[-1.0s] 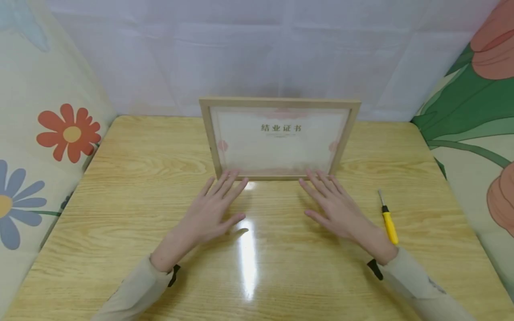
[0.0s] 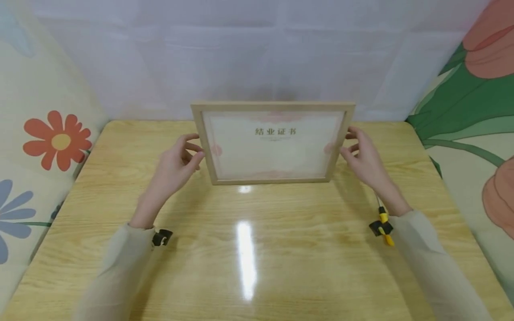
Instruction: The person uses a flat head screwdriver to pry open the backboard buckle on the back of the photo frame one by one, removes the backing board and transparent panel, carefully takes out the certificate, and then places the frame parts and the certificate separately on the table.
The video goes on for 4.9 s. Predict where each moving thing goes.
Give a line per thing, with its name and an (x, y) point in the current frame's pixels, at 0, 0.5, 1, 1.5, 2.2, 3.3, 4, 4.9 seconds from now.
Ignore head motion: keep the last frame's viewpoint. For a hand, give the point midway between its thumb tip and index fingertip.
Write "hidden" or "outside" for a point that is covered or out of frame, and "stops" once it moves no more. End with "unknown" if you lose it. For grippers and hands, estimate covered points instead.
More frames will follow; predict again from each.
wooden photo frame: (272, 144) (272, 146) (274, 162) (276, 192) (275, 201) (274, 191) stops
left hand: (186, 144) (190, 145) (188, 164) (189, 192) (193, 217) (202, 217) (203, 216) (200, 205)
right hand: (324, 137) (323, 136) (328, 157) (336, 192) (326, 215) (314, 215) (316, 214) (366, 221)

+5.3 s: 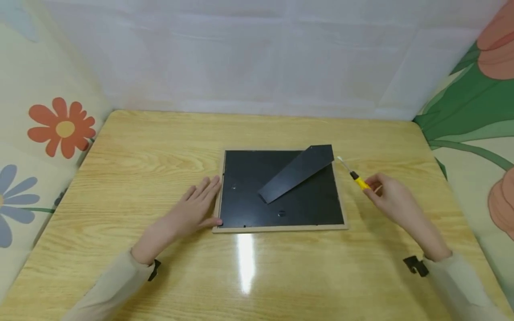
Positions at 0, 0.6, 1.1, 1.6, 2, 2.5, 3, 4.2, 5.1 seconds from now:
yellow-handled flat head screwdriver: (358, 179) (264, 173) (252, 170) (249, 169) (250, 170) (250, 167) (249, 162) (236, 157) (222, 155)
left hand: (206, 199) (210, 179) (210, 183) (209, 184) unknown
right hand: (346, 187) (256, 172) (244, 171) (241, 171) (242, 170) (239, 165) (240, 158) (222, 155) (207, 154)

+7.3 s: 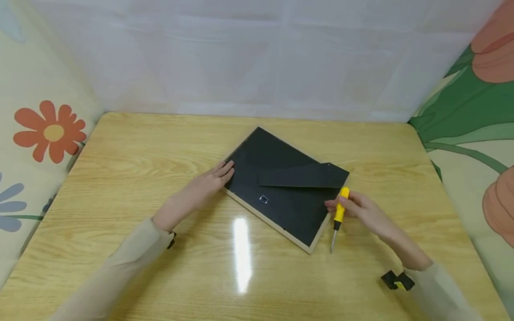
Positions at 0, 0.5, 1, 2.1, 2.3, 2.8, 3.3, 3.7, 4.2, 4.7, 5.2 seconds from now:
wooden photo frame: (284, 185) (282, 185) (283, 187) (293, 194) stops
yellow-handled flat head screwdriver: (339, 217) (335, 171) (345, 193) (302, 149) (273, 144) (271, 150) (275, 152) (272, 150) (271, 150) (267, 149) (254, 143)
left hand: (209, 178) (210, 193) (218, 172) (231, 166) stops
right hand: (316, 196) (315, 157) (323, 180) (287, 141) (262, 139) (261, 146) (265, 149) (260, 146) (259, 146) (254, 147) (239, 137)

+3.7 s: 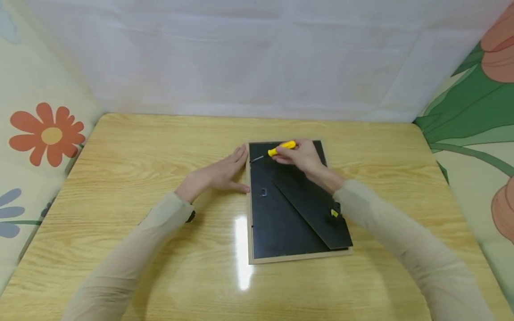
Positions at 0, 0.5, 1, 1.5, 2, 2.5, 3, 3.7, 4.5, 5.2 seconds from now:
wooden photo frame: (296, 196) (296, 196) (296, 196) (296, 196) (296, 196) (296, 196) (296, 196) (296, 196) (290, 178) (290, 171)
yellow-handled flat head screwdriver: (273, 152) (272, 152) (268, 151) (254, 145) (266, 146) (252, 145) (253, 145) (303, 168) (299, 166) (279, 182)
right hand: (261, 148) (259, 148) (254, 148) (239, 139) (251, 140) (235, 141) (237, 141) (289, 164) (288, 160) (267, 175)

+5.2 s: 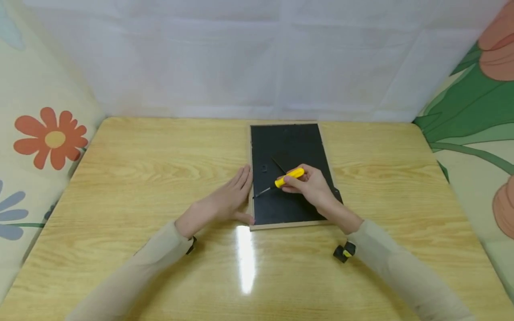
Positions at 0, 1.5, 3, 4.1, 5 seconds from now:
yellow-handled flat head screwdriver: (280, 183) (264, 181) (266, 189) (351, 189) (391, 217)
right hand: (269, 176) (249, 178) (250, 188) (330, 175) (367, 216)

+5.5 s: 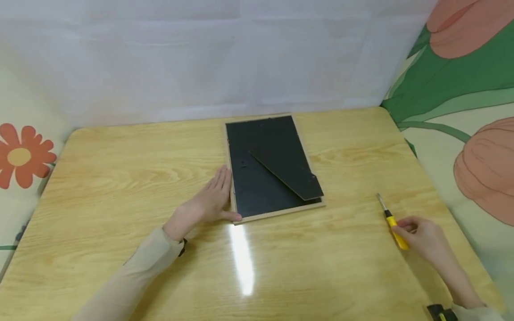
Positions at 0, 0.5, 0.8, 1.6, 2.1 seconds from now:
left hand: (221, 193) (220, 194) (220, 195) (209, 145) (215, 139)
right hand: (375, 224) (371, 227) (371, 228) (291, 228) (283, 225)

